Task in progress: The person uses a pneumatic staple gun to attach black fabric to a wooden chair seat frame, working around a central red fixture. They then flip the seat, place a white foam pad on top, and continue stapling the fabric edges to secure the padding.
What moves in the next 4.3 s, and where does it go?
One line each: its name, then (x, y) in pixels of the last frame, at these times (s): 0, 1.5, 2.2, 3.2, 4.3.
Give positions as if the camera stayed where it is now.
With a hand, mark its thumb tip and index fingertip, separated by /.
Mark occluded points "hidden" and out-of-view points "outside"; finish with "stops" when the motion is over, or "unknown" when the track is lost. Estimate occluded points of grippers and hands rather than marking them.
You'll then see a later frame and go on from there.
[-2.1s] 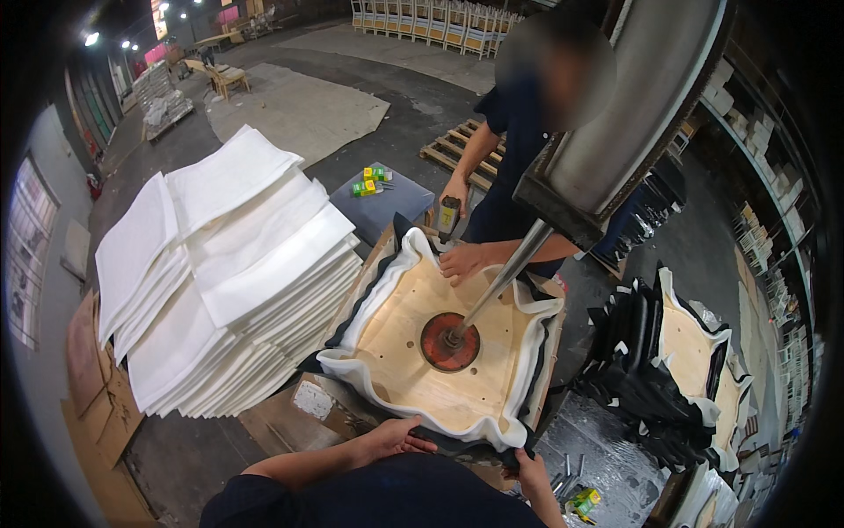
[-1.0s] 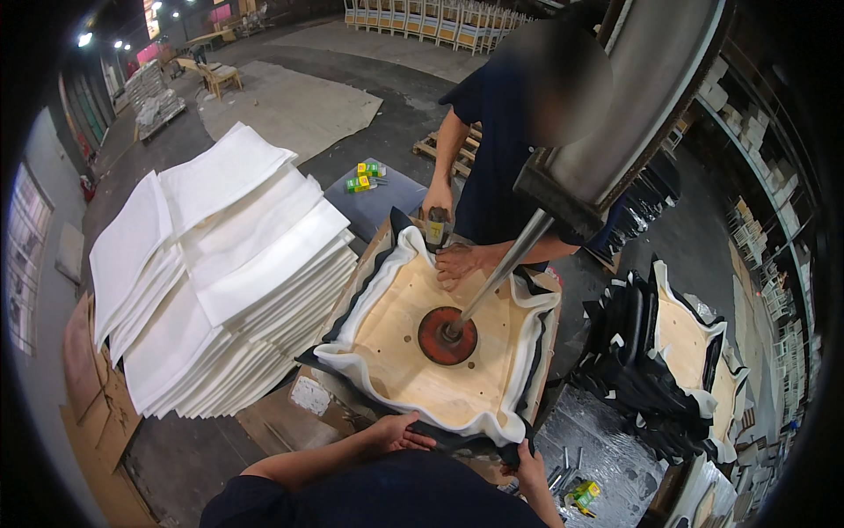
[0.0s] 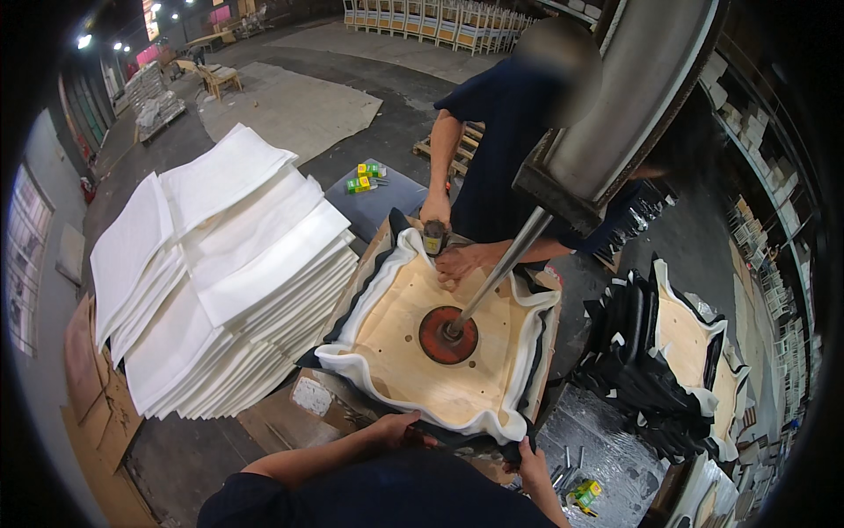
wooden chair seat with white foam and black fabric: (439, 338) (440, 341) (441, 345) (469, 354) (442, 341)
gray pneumatic staple gun: hidden (521, 488) (521, 488) (516, 501) (504, 484)
left hand: (419, 411)/(425, 428) (415, 418)/(422, 440) (352, 390)/(360, 405) (441, 433)/(442, 425) (469, 406)/(462, 401)
right hand: (524, 434)/(507, 449) (528, 440)/(516, 452) (490, 426)/(478, 443) (503, 505)/(511, 509) (480, 487)/(485, 479)

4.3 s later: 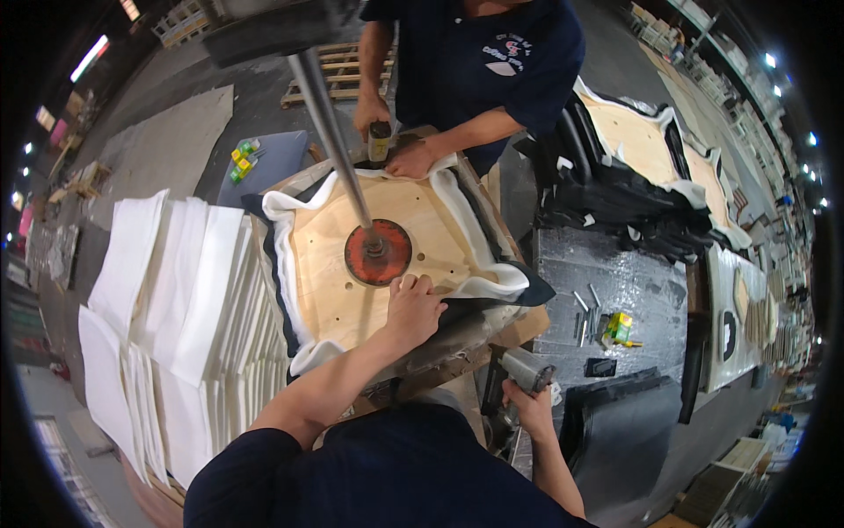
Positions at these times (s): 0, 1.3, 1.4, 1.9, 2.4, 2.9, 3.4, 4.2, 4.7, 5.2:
gray pneumatic staple gun: (524, 374) (458, 294) (457, 295) (457, 296) (457, 293) (456, 294) (451, 294) (387, 333) (385, 331) (452, 355)
left hand: (445, 308)/(436, 308) (449, 304)/(442, 300) (448, 303)/(443, 301) (449, 304)/(445, 302) (377, 369)/(371, 346) (378, 363)/(371, 352) (385, 348)/(377, 347) (387, 334)/(380, 337) (387, 336)/(384, 337) (416, 331)/(407, 311)
right hand: (504, 384)/(506, 373) (462, 312)/(474, 315) (462, 316)/(474, 319) (459, 313)/(468, 315) (450, 308)/(465, 302) (454, 307)/(474, 299) (451, 309)/(469, 307) (393, 355)/(400, 353) (389, 353)/(400, 342) (450, 364)/(457, 354)

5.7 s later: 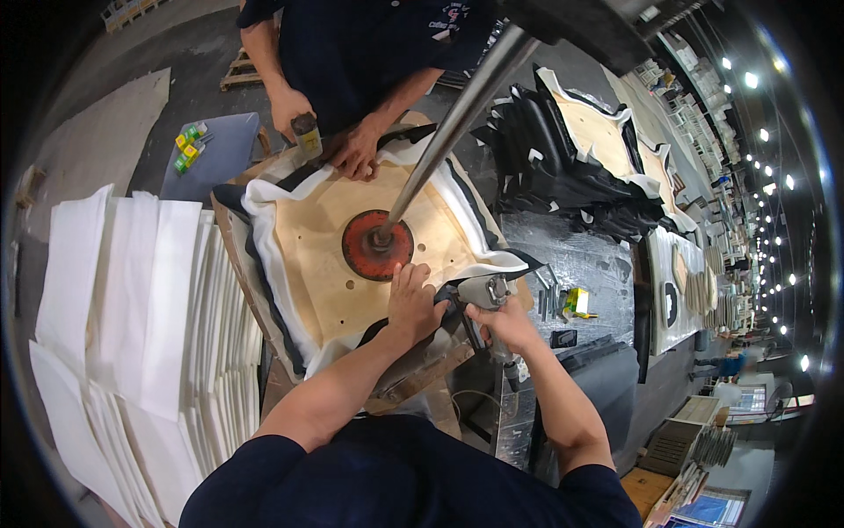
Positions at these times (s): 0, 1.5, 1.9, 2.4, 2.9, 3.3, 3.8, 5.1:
gray pneumatic staple gun: (480, 296) (463, 295) (471, 298) (461, 297) (465, 305) (458, 304) (457, 311) (449, 313)
left hand: (446, 306)/(433, 295) (440, 305)/(432, 301) (435, 306)/(427, 301) (436, 308)/(430, 303) (430, 309)/(424, 306) (429, 310)/(424, 309) (422, 310)/(419, 310) (414, 318)/(407, 314)
right hand: (465, 307)/(470, 307) (450, 313)/(454, 303) (456, 313)/(461, 307) (445, 313)/(452, 305) (451, 322)/(457, 316) (444, 321)/(449, 312) (443, 328)/(451, 325) (435, 330)/(444, 326)

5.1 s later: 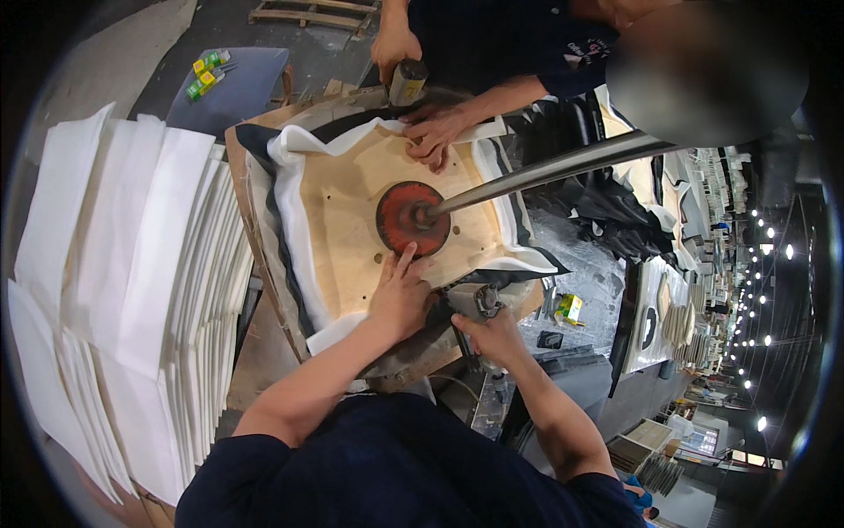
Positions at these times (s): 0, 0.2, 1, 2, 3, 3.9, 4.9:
wooden chair seat with white foam and black fabric: (402, 226) (402, 223) (403, 225) (402, 225) (401, 225) (401, 222) (495, 243)
gray pneumatic staple gun: (471, 304) (479, 310) (473, 308) (471, 317) (458, 321) (474, 349) (472, 438)
left hand: (431, 301)/(424, 294) (432, 299)/(427, 293) (427, 301)/(422, 292) (424, 302)/(421, 292) (417, 295)/(415, 294) (410, 312)/(401, 262) (427, 344)/(446, 295)
right hand: (455, 319)/(462, 316) (459, 323)/(466, 320) (453, 320)/(458, 317) (449, 328)/(454, 323) (436, 332)/(443, 334) (452, 356)/(458, 345) (458, 434)/(492, 423)

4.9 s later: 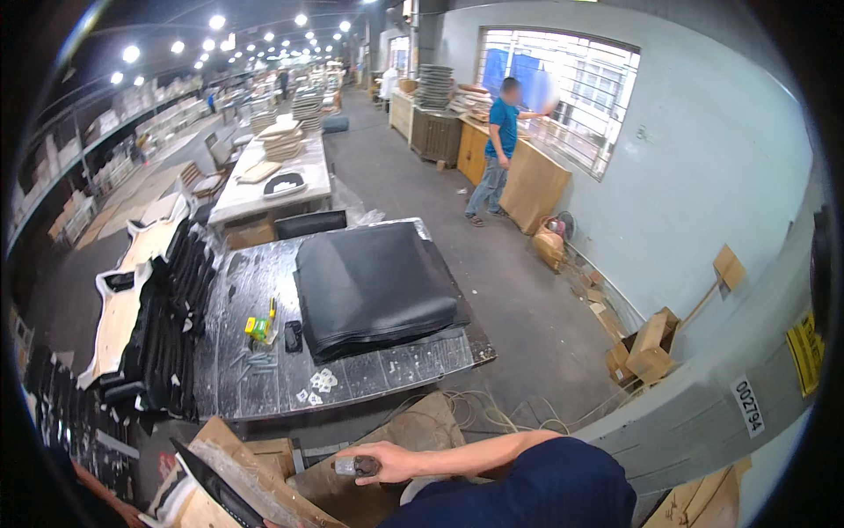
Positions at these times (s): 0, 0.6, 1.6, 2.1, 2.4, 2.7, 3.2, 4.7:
wooden chair seat with white foam and black fabric: (204, 502) outside outside outside outside outside outside outside
gray pneumatic staple gun: (356, 466) (368, 483) (329, 522) (327, 522) (325, 525) (320, 526) (289, 527) (283, 527)
left hand: (304, 517)/(262, 515) outside outside outside outside outside outside outside
right hand: (354, 484)/(332, 456) (368, 504)/(348, 475) outside/(311, 518) outside/(311, 518) outside/(308, 519) outside/(304, 520) outside outside

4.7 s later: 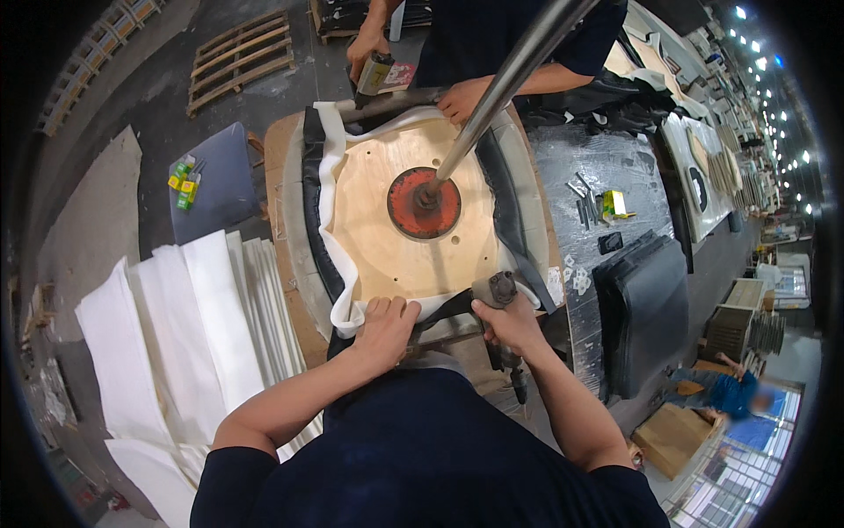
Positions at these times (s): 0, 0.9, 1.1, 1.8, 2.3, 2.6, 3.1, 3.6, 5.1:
gray pneumatic staple gun: (496, 294) (497, 302) (449, 322) (426, 317) (497, 327) (493, 315) (489, 301) (480, 306) (471, 311)
left hand: (406, 330)/(412, 314) (403, 317)/(391, 314) (403, 310)/(392, 311) (401, 309)/(391, 311) (453, 313)/(449, 294) (458, 304)/(452, 296) (459, 303)/(454, 293) (450, 304)/(448, 296) (437, 308)/(433, 296)
right hand: (474, 302)/(482, 302) (476, 309)/(483, 303) (429, 331)/(435, 327) (402, 322)/(415, 308) (478, 330)/(484, 321) (472, 320)/(477, 314) (468, 310)/(477, 304) (462, 317)/(468, 312) (447, 320)/(454, 316)

